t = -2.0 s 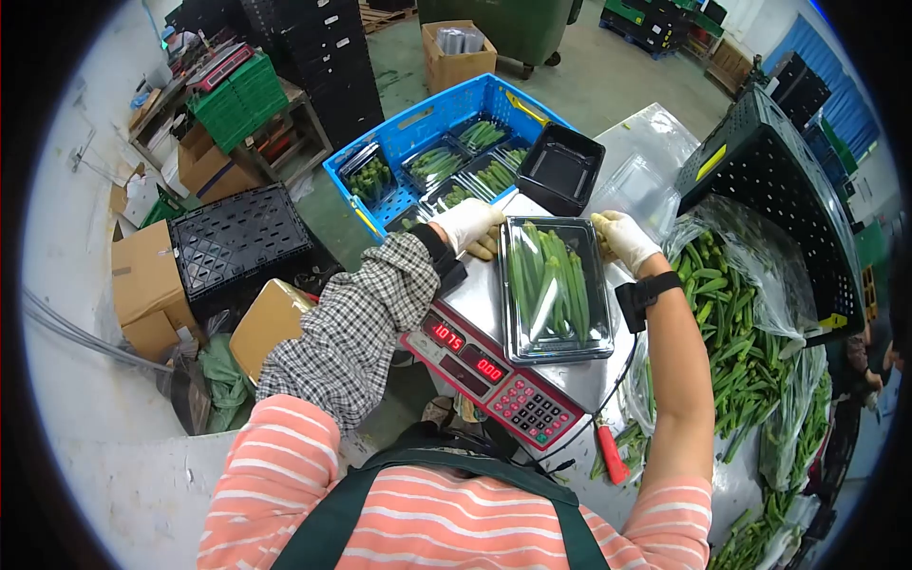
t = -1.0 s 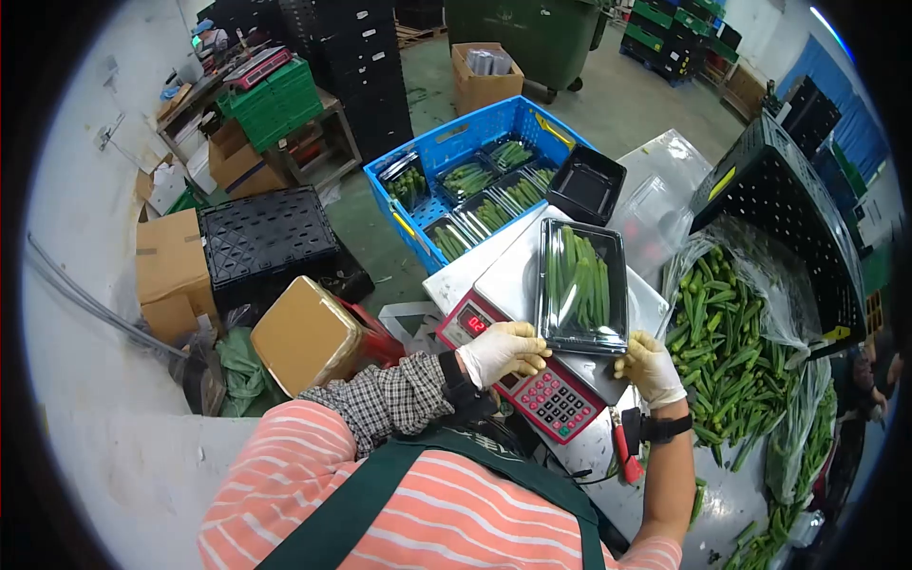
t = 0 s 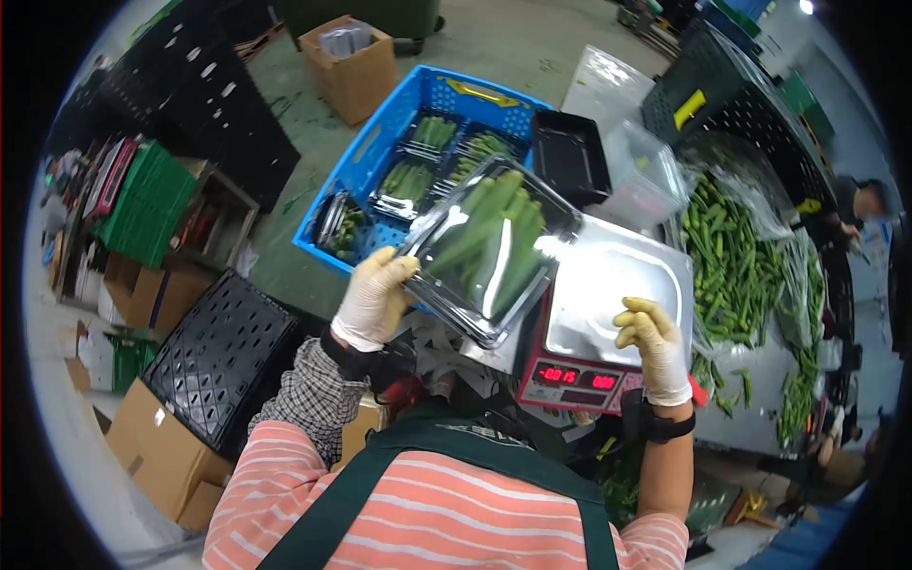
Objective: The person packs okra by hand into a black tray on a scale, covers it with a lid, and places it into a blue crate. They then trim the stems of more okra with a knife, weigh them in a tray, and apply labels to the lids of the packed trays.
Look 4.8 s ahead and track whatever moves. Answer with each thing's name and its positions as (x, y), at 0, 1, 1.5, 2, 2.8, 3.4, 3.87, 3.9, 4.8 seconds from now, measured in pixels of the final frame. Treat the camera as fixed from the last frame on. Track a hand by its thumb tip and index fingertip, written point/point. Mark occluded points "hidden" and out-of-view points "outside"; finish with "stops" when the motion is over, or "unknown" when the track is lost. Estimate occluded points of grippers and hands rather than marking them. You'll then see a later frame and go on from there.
lidded black tray of okra: (484, 249) (486, 303) stops
strip of label backing paper: hidden (577, 416) (566, 445) (545, 464) (398, 391) (312, 355) (272, 335) (271, 335) (286, 335)
green and yellow product label: hidden hidden (567, 446) (548, 464) (478, 312) (471, 310) stops
green and yellow product label: hidden hidden hidden hidden (409, 374) (313, 352) (292, 281) (305, 261) (372, 243)
green and yellow product label: hidden hidden hidden hidden hidden hidden (266, 344) (273, 323) (289, 324)
left hand: (409, 258)/(418, 250) (425, 329)/(430, 328) (416, 380)/(418, 373) (549, 470)/(557, 451) (384, 414)/(388, 403) (315, 381)/(314, 353) (269, 352)/(269, 345) (264, 354)/(266, 349) (277, 345)/(281, 345)
right hand: (636, 315)/(623, 305) (576, 431)/(576, 425) (573, 456)/(565, 448) (576, 476)/(574, 455) (503, 293)/(514, 279) (311, 332)/(316, 324) (299, 258)/(304, 255) (313, 237)/(317, 236) (370, 240)/(371, 242)

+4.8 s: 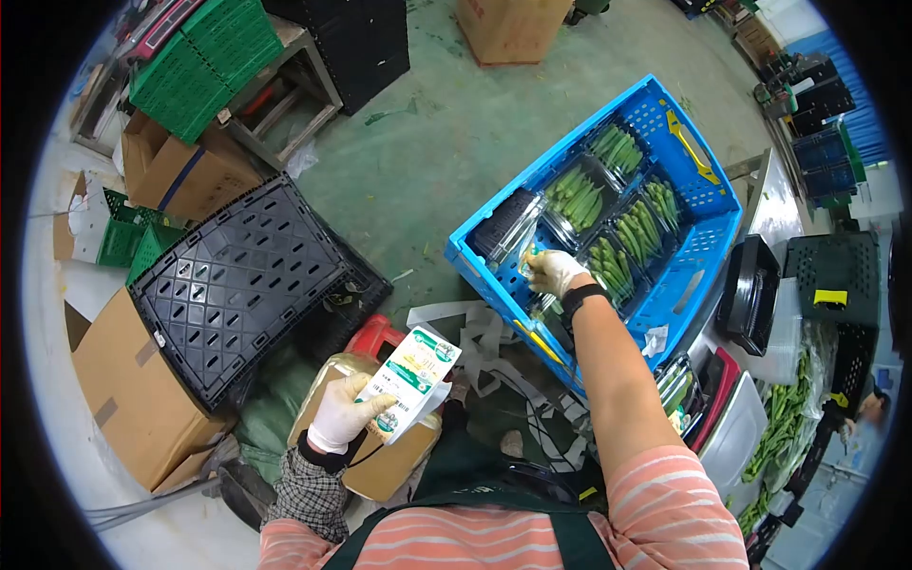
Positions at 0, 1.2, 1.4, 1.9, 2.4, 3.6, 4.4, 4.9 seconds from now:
lidded black tray of okra: (675, 399) (675, 399) (675, 399) (661, 415) (650, 450) (531, 250) (527, 258) (527, 258)
strip of label backing paper: (408, 385) (440, 459) (482, 464) (489, 489) (431, 531) (457, 487) (534, 496) (513, 447)
green and yellow product label: (416, 369) (442, 432) (484, 437) (494, 459) (433, 502) (454, 454) (529, 481) (660, 249)
left hand: (393, 401)/(392, 392) (430, 481)/(425, 469) (466, 488)/(460, 475) (472, 508)/(466, 496) (423, 547)/(419, 528) (449, 506)/(443, 495) (528, 504)/(529, 494) (505, 466)/(498, 449)
right hand: (527, 258)/(526, 261) (565, 291)/(571, 255) (641, 441)/(624, 390) (606, 504)/(589, 493) (628, 483)/(619, 475) (570, 251)/(571, 236) (546, 499)/(542, 487) (683, 249)/(685, 243)

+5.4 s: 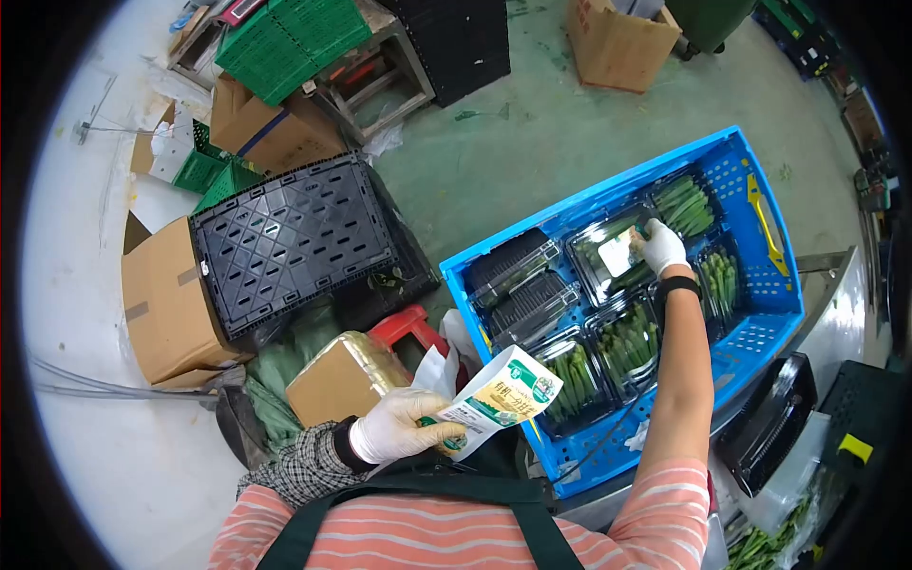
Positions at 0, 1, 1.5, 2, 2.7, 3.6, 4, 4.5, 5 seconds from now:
strip of label backing paper: (487, 403) (508, 370) (534, 325) (547, 332) (552, 333) (406, 493) (396, 454) (401, 443) (395, 453)
green and yellow product label: (506, 395) (502, 362) (735, 205) (709, 206) (693, 208) stops
green and yellow product label: hidden hidden (525, 305) (540, 322) (551, 331) (415, 483) (582, 372) (579, 373) (577, 378)
green and yellow product label: hidden hidden (468, 380) (480, 389) (475, 411) (446, 417) (435, 419) (436, 413) (455, 398)
left hand: (459, 436)/(462, 417) (503, 381)/(504, 363) (521, 357)/(518, 339) (529, 357)/(529, 345) (516, 373)/(523, 355) (404, 493)/(409, 479) (377, 459)/(382, 452) (382, 454)/(386, 444) (395, 461)/(404, 441)
right hand: (637, 242)/(651, 234) (557, 340)/(559, 335) (755, 200)/(759, 213) (721, 206)/(732, 196) (647, 226)/(641, 210) (441, 487)/(449, 476) (594, 389)/(597, 389) (579, 385)/(592, 393) (419, 462)/(426, 430)

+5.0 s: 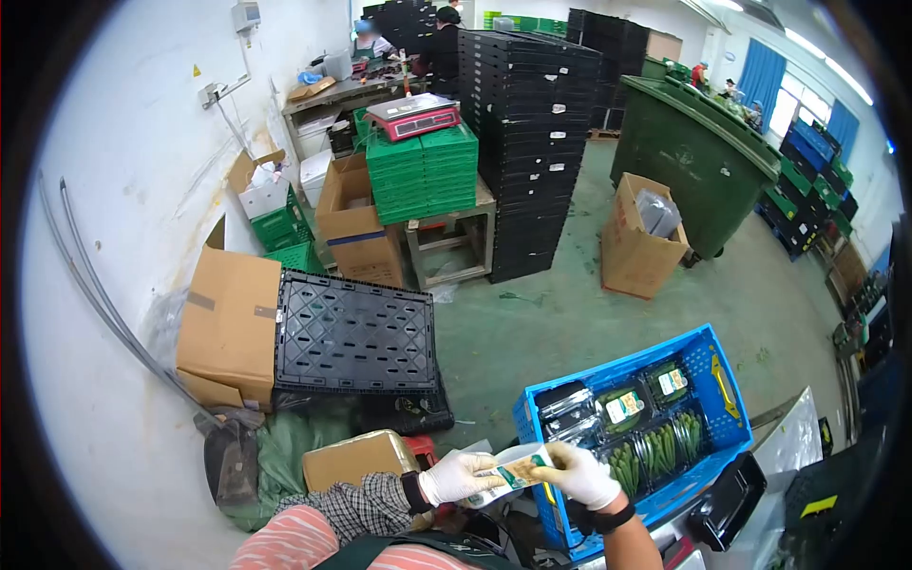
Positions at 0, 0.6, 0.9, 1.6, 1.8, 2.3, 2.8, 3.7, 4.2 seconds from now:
strip of label backing paper: (507, 475) (526, 495) (523, 483) (548, 468) (544, 459) (543, 448) (522, 462) hidden hidden
green and yellow product label: (513, 473) (509, 499) (613, 459) (611, 460) (624, 477) (624, 477) (624, 477) (624, 477) hidden
green and yellow product label: hidden hidden (523, 482) (541, 471) (537, 462) (618, 433) (658, 459) (707, 533) hidden
left hand: (499, 485)/(504, 475) (526, 501)/(530, 491) (520, 483)/(516, 482) (538, 474)/(537, 471) (535, 472)/(539, 462) (518, 469)/(511, 466) (516, 475)/(511, 474) (486, 503)/(492, 485) outside
right hand: (540, 465)/(539, 454) (542, 493)/(545, 485) (635, 462)/(631, 465) (614, 449)/(622, 444) (562, 456)/(558, 452) (651, 430)/(648, 430) (664, 457)/(668, 463) (523, 567)/(521, 545) outside

